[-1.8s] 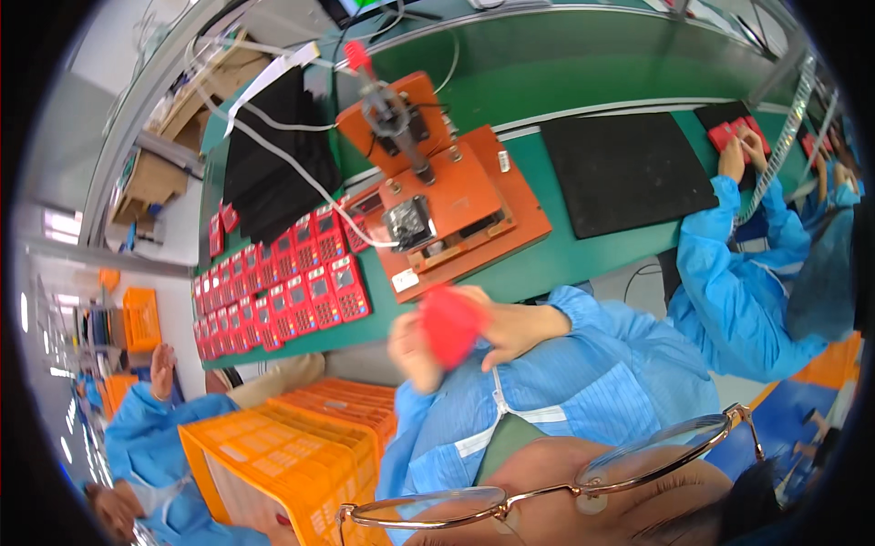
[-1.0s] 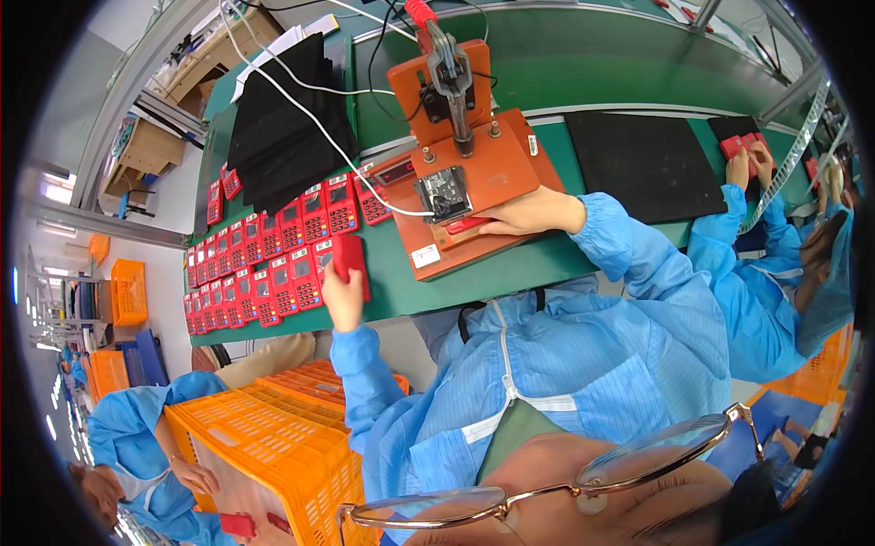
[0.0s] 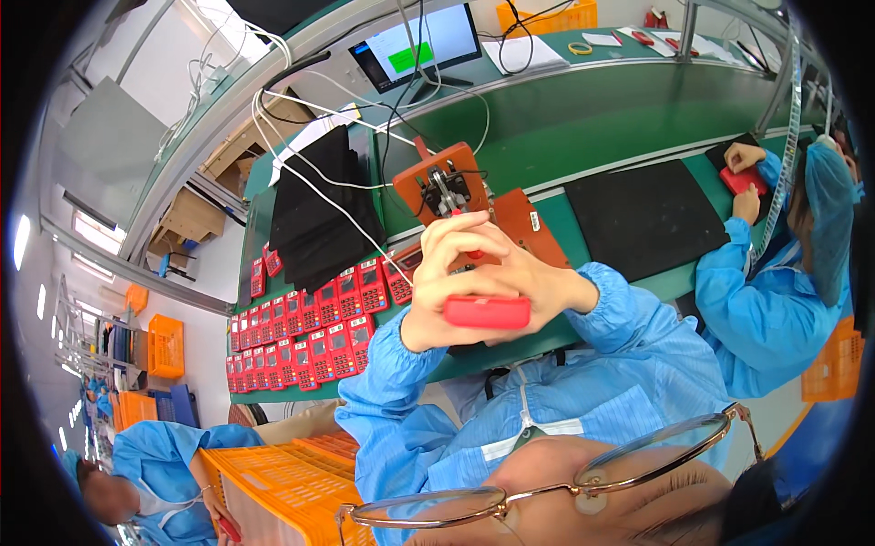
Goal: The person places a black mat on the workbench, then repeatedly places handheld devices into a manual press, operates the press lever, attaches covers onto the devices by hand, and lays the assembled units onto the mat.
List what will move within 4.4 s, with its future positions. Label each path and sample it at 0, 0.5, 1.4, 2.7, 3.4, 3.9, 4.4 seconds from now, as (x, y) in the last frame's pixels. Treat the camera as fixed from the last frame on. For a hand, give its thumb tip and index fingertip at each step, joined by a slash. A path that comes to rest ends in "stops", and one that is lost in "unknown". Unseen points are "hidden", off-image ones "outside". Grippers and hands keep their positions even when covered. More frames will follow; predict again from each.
red handheld keypad device: (496, 289) (496, 289) (450, 326) (465, 325) (641, 241) (583, 261) (487, 298)
red handheld keypad device: (487, 313) (620, 243) (537, 281) hidden (497, 283) (484, 294) (400, 388)
press lever with red handle: (473, 248) (426, 121) (419, 118) (474, 241) (414, 124) stops
left hand: (515, 326)/(507, 296) (455, 98)/(448, 76) (424, 344)/(424, 313) (507, 340)/(456, 281) (386, 203)/(372, 197) (466, 312)/(444, 276) (363, 398)/(374, 365)
right hand: (492, 348)/(458, 296) (607, 265)/(587, 248) (547, 295)/(532, 267) (477, 345)/(445, 276) (654, 235)/(623, 226) (587, 285)/(577, 246) (506, 301)/(492, 278)

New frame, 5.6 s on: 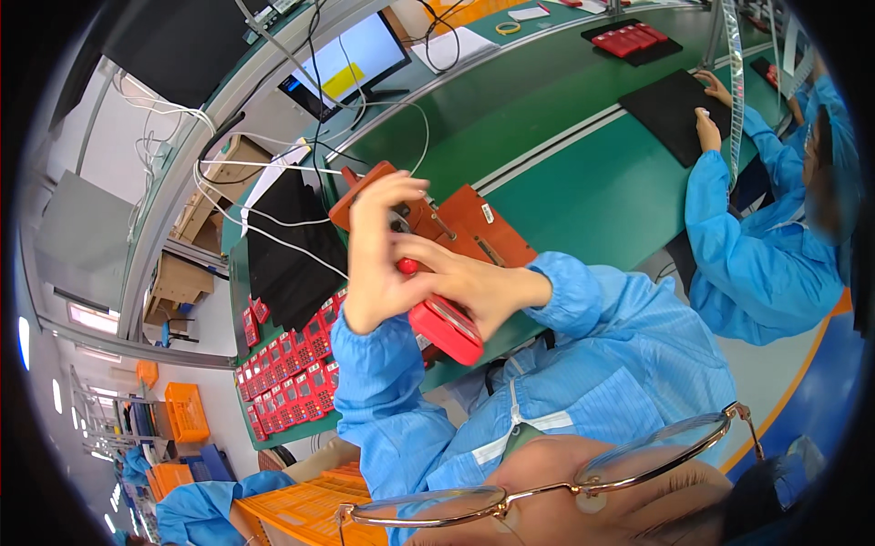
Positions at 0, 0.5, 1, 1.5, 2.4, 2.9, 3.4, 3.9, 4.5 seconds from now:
red handheld keypad device: hidden hidden (474, 282) (460, 290) (391, 406) (403, 355) (570, 201) stops
red handheld keypad device: (446, 329) (582, 274) (534, 257) (547, 263) (463, 289) stops
red handheld keypad device: (395, 345) (395, 345) (395, 345) (395, 345) (395, 345) (395, 345) (395, 345) (395, 345) (368, 362)
press lever with red handle: (409, 265) (370, 210) (336, 159) (336, 159) (336, 159) (401, 265) (364, 208) (335, 160) (335, 160)
left hand: (455, 272)/(429, 208) (468, 269)/(462, 215) (310, 190)/(302, 185) (442, 311)/(418, 280) (349, 410)/(358, 379) (400, 383)/(361, 338) (473, 249)/(465, 224) (321, 210)/(305, 205) (360, 371)/(356, 363)
right hand: (448, 354)/(403, 294) (581, 304)/(558, 282) (542, 279)/(523, 237) (560, 287)/(541, 254) (452, 191)/(433, 176) (446, 370)/(390, 310) (564, 204)/(568, 182) (580, 221)/(585, 185) (544, 269)/(535, 249)

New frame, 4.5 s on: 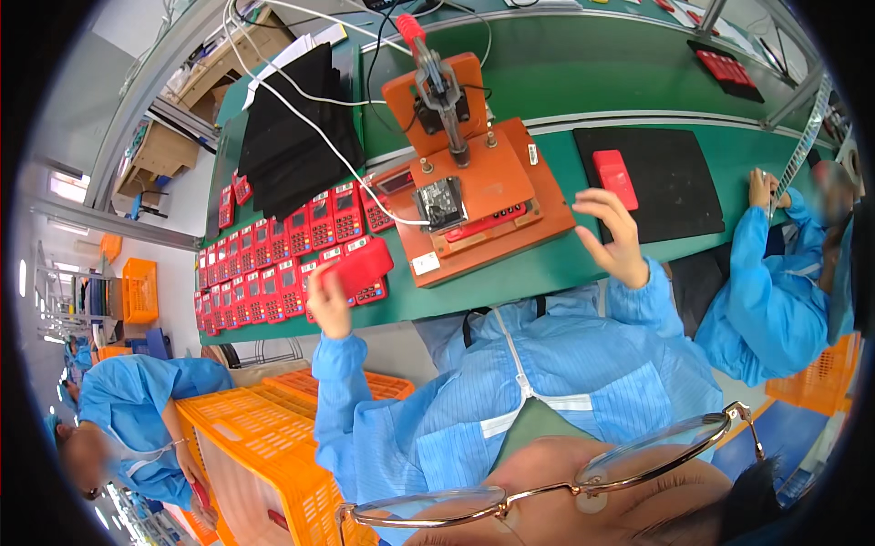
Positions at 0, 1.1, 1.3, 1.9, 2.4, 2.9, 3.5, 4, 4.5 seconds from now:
red handheld keypad device: (485, 221) (469, 232) (420, 257) (397, 289) (425, 322) (475, 245) (654, 201) (607, 176) (476, 225)
red handheld keypad device: (353, 269) (551, 209) (504, 220) (488, 218) (488, 218) (488, 218) (488, 218) (483, 220) (393, 336)
press lever with red handle: (410, 30) (410, 30) (410, 30) (456, 81) (488, 121) (444, 141) (406, 25) (406, 25) hidden
left hand: (340, 278)/(336, 266) (455, 247)/(431, 204) (398, 278)/(383, 250) (386, 310)/(394, 263) (433, 337)/(414, 280) (546, 252)/(537, 117) (354, 87)/(343, 81) (461, 239)/(443, 197) (344, 341)/(363, 310)
right hand: (578, 230)/(579, 206) (559, 230)/(545, 190) (514, 229)/(498, 193) (509, 66)/(493, 49) (469, 245)/(442, 189) (475, 263)/(454, 191) (629, 242)/(624, 196) (614, 205)/(613, 157) (495, 231)/(477, 203)

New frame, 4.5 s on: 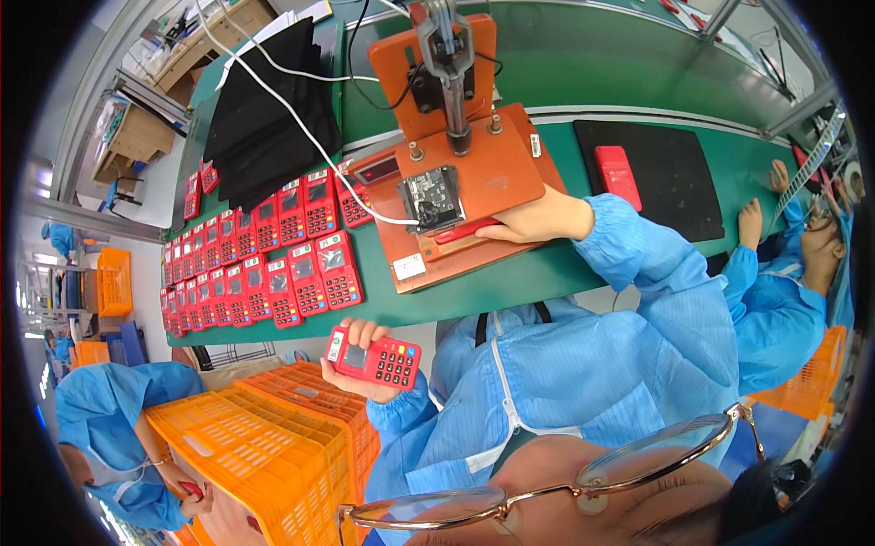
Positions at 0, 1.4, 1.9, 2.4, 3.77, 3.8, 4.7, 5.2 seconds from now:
red handheld keypad device: (468, 229) hidden (482, 220) (478, 222) (362, 326) (361, 327) (515, 250) (653, 195)
red handheld keypad device: (372, 358) (501, 295) (646, 197) (587, 186) (465, 230) (466, 230) (478, 225) (485, 222)
press lever with red handle: hidden (475, 171) outside outside outside outside (433, 17) (453, 53)
left hand: (317, 360)/(336, 324) (559, 205)/(564, 125) (331, 101)/(306, 92) (459, 240)/(438, 192) (294, 323)/(324, 283) (296, 324)/(326, 285) (560, 287)/(545, 144) outside
right hand: (488, 236)/(468, 203) (496, 297)/(485, 217) (647, 228)/(631, 185) (589, 216)/(585, 165) (478, 246)/(457, 207) (484, 245)/(463, 206) (449, 286)/(443, 186) (652, 192)/(659, 175)

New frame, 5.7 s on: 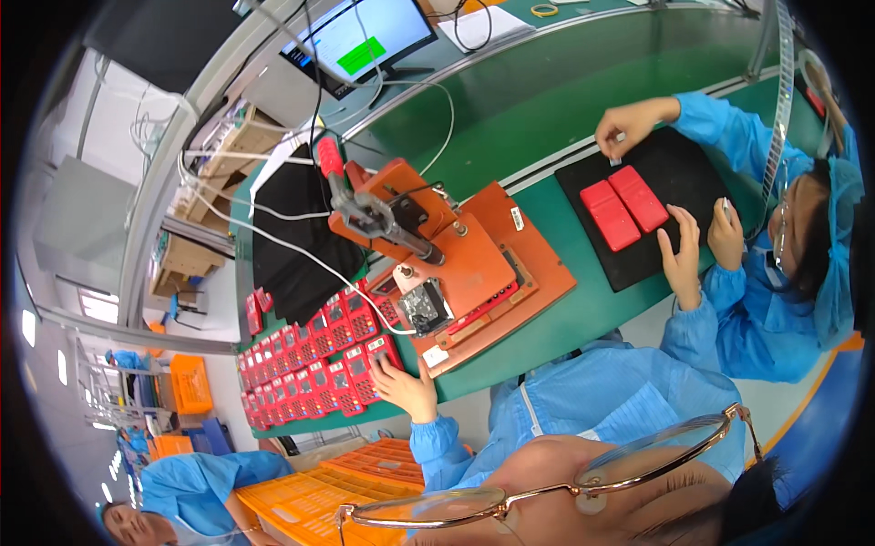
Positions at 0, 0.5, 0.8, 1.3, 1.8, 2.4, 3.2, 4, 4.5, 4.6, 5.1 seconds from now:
red handheld keypad device: (483, 307) (483, 307) (483, 307) (438, 336) (398, 426) (386, 426) (654, 156) (653, 178) stops
red handheld keypad device: (384, 360) (418, 391) (552, 323) (533, 281) (467, 323) (472, 317) (478, 310) (478, 310) (478, 310) (477, 313) (398, 373)
red handheld keypad device: (361, 374) (361, 374) (361, 374) (361, 374) (361, 374) hidden hidden (355, 383) (567, 304) (596, 257) (479, 308)
press lever with red handle: (330, 154) (330, 154) (330, 154) (330, 154) (330, 154) (428, 286) (316, 185) (325, 161) stops
left hand: (413, 356)/(376, 354) (403, 397)/(395, 382) (466, 336)/(427, 316) (430, 346)/(405, 318) (365, 422)/(382, 394) (384, 447)/(356, 378) (303, 101)/(267, 94) (342, 378)/(352, 380) (464, 337)/(434, 321) (468, 325)/(434, 297) (381, 393)/(373, 365)
right hand: (659, 229)/(667, 205) (495, 414)/(477, 356) (570, 309)/(533, 308) (551, 293)/(528, 261) (507, 312)/(479, 292) (436, 344)/(395, 323) (641, 156)/(642, 135) (618, 243)/(612, 189) (575, 319)/(549, 292) (607, 274)/(584, 245) (502, 309)/(480, 286)

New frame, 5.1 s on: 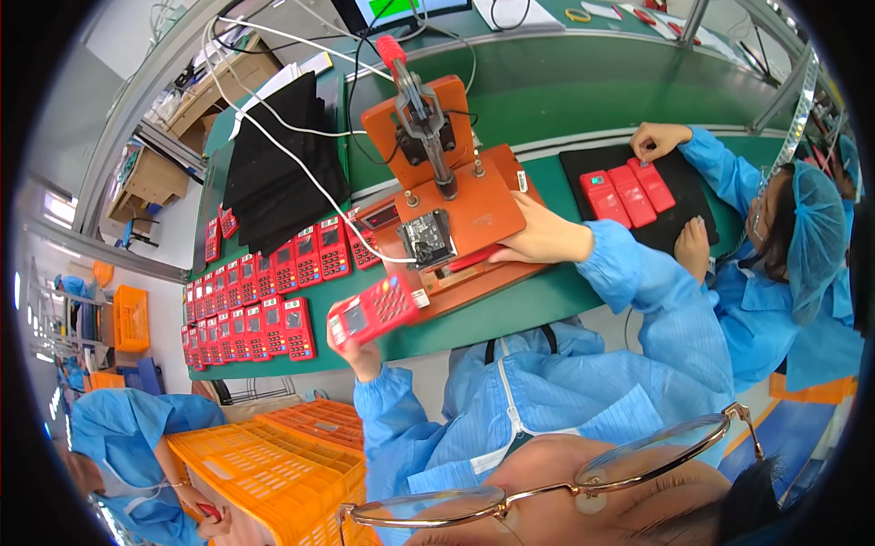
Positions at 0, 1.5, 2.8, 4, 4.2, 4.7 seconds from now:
red handheld keypad device: (376, 308) (625, 191) (670, 175) stops
red handheld keypad device: (476, 255) hidden (482, 255) (356, 357) (364, 371) (380, 346)
red handheld keypad device: (298, 329) hidden (326, 340) (450, 266) (475, 259) (475, 259)
press lever with red handle: (391, 52) (391, 52) (391, 52) (391, 52) (391, 52) (373, 94)
left hand: (349, 332)/(343, 300) (539, 206)/(540, 148) (327, 337)/(328, 327) (307, 358)/(327, 326) (314, 369)/(335, 340) (321, 353)/(348, 304)
right hand: (496, 262)/(479, 235) (625, 210)/(617, 176) (608, 243)/(608, 186) (467, 269)/(453, 243) (510, 257)/(490, 230) (387, 159)/(370, 118)

